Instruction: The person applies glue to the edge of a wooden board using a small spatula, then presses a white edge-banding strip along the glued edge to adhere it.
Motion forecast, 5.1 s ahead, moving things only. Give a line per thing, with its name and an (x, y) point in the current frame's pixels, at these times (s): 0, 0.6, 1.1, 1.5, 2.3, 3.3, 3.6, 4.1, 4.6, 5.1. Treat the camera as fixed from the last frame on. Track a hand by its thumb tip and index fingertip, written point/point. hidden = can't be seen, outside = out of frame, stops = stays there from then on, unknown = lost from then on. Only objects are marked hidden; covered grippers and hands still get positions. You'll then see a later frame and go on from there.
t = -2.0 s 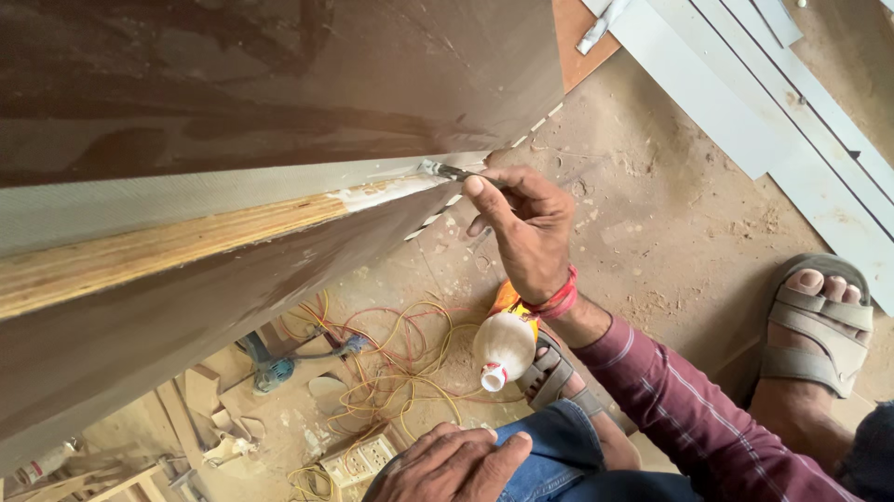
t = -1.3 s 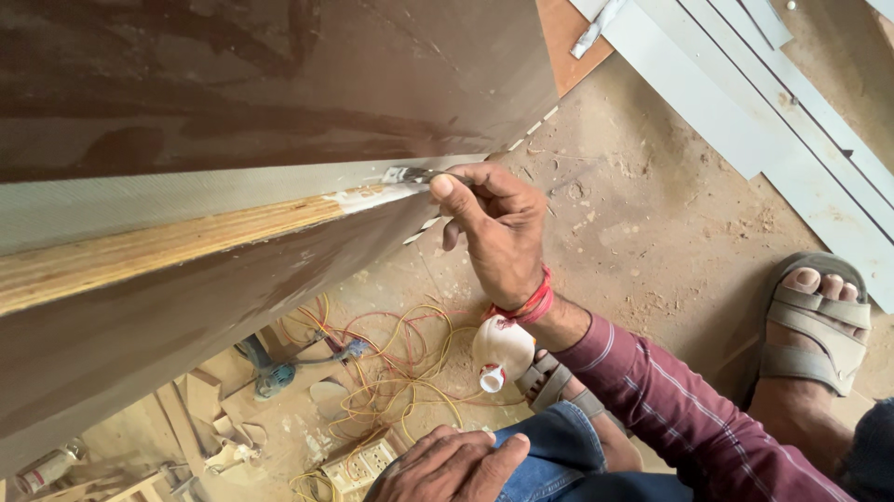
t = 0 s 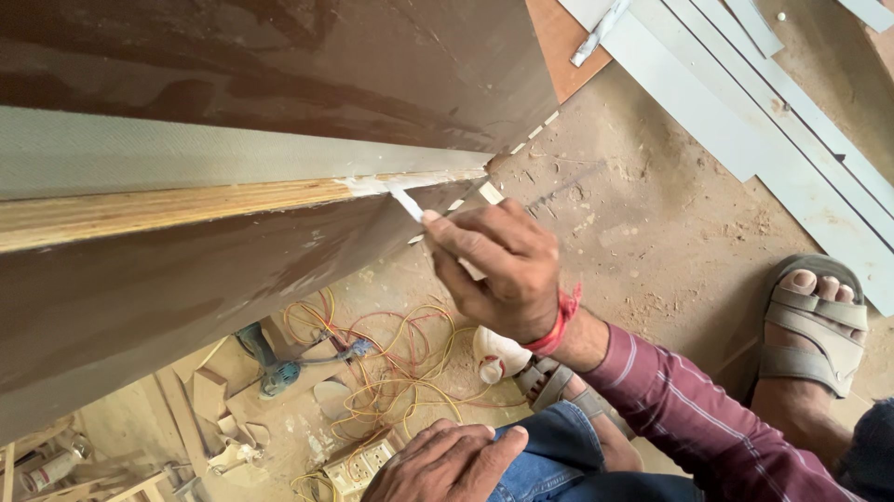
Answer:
small metal glue spatula: (413, 208) (418, 202) (406, 200) (423, 204) (456, 216) (479, 188) (450, 194) (481, 200) (455, 188) (478, 191)
left hand: (490, 466)/(511, 429) (489, 467)/(511, 433) (483, 469)/(507, 431) (482, 472)/(506, 434) (481, 468)/(508, 433) (476, 472)/(502, 434) stops
right hand: (432, 237)/(422, 211) (441, 231)/(432, 208) (437, 230)/(433, 206) (446, 225)/(437, 205) (475, 231)/(469, 216) (486, 208)/(485, 210) (459, 205)/(450, 232) (491, 225)/(477, 231) (480, 214)/(467, 184) (495, 214)/(486, 189)

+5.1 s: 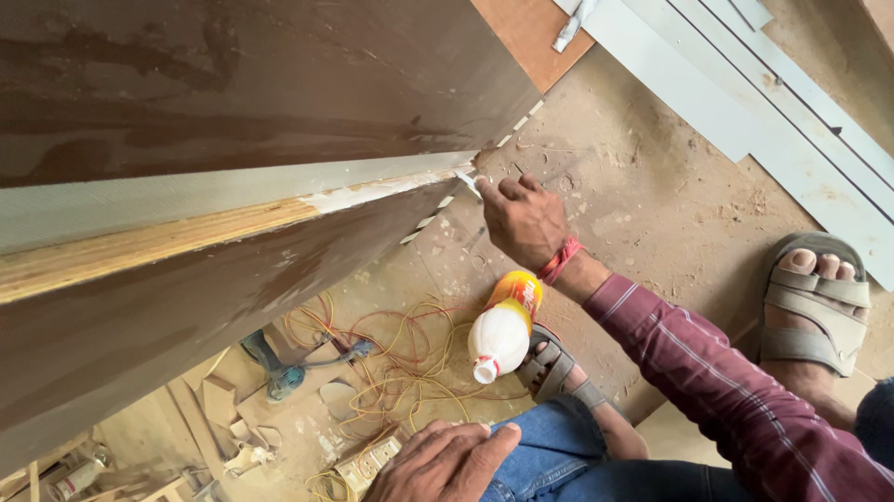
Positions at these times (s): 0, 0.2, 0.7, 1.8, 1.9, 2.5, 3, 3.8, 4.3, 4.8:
small metal glue spatula: (471, 183) (468, 177) (425, 195) (445, 197) (470, 180) (511, 170) (631, 153) (578, 270) (563, 314) (554, 323)
plastic glue bottle with yellow-orange label: (504, 328) (504, 328) (504, 328) (504, 328) (504, 328) (526, 302) (532, 280) (498, 378) (508, 423) (486, 420)
left hand: (479, 467)/(504, 428) (477, 467)/(502, 427) (478, 466)/(503, 428) (491, 468)/(503, 444) (467, 488)/(451, 451) (570, 325)/(494, 273) (564, 299)/(526, 255) (538, 394)/(500, 336) (544, 445)/(494, 397) (517, 449)/(473, 399)
right hand: (490, 206)/(479, 180) (481, 200)/(477, 186) (456, 228)/(442, 195) (474, 229)/(460, 197) (498, 205)/(478, 176) (542, 176)/(543, 171) (657, 133)/(658, 131) (605, 277)/(594, 270) (590, 316)/(580, 307) (582, 324)/(571, 317)

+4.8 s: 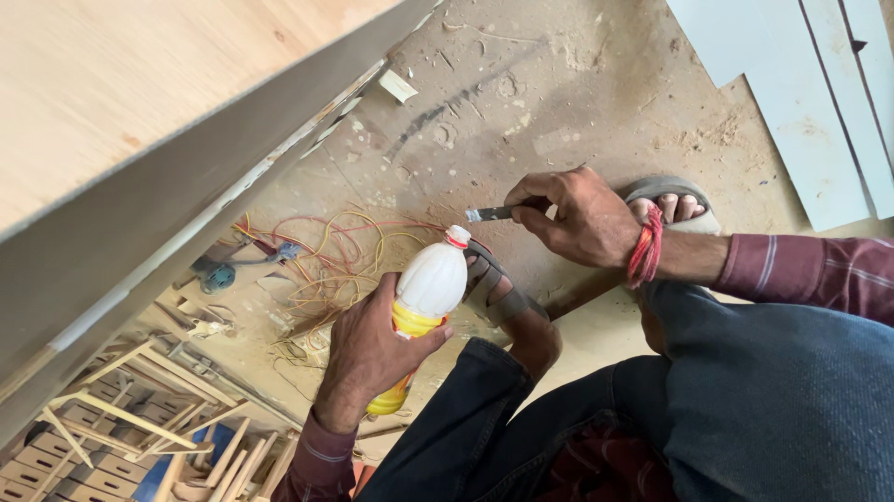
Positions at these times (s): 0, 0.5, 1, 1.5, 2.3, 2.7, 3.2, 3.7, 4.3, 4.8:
small metal glue spatula: (493, 213) (487, 218) (485, 221) (490, 196) (530, 173) (559, 168) (570, 140) (569, 116) (321, 95) hidden
plastic glue bottle with yellow-orange label: (419, 312) (418, 313) (419, 311) (418, 276) (452, 216) (445, 235) (421, 218) (467, 151) (451, 154) (451, 154)
left hand: (449, 331)/(410, 285) (447, 331)/(408, 286) (446, 333)/(408, 287) (448, 296)/(404, 238) (518, 209)/(472, 105) (544, 197)/(488, 85) (518, 171)/(460, 76) (530, 120)/(480, 43) (489, 145)/(426, 50) (411, 270)/(342, 194)
right hand: (521, 216)/(511, 208) (514, 221)/(507, 209) (507, 225)/(500, 214) (529, 201)/(512, 192) (598, 190)/(582, 162) (638, 176)/(626, 141) (650, 134)/(617, 126) (627, 111)/(601, 109) (438, 64)/(397, 60) unknown

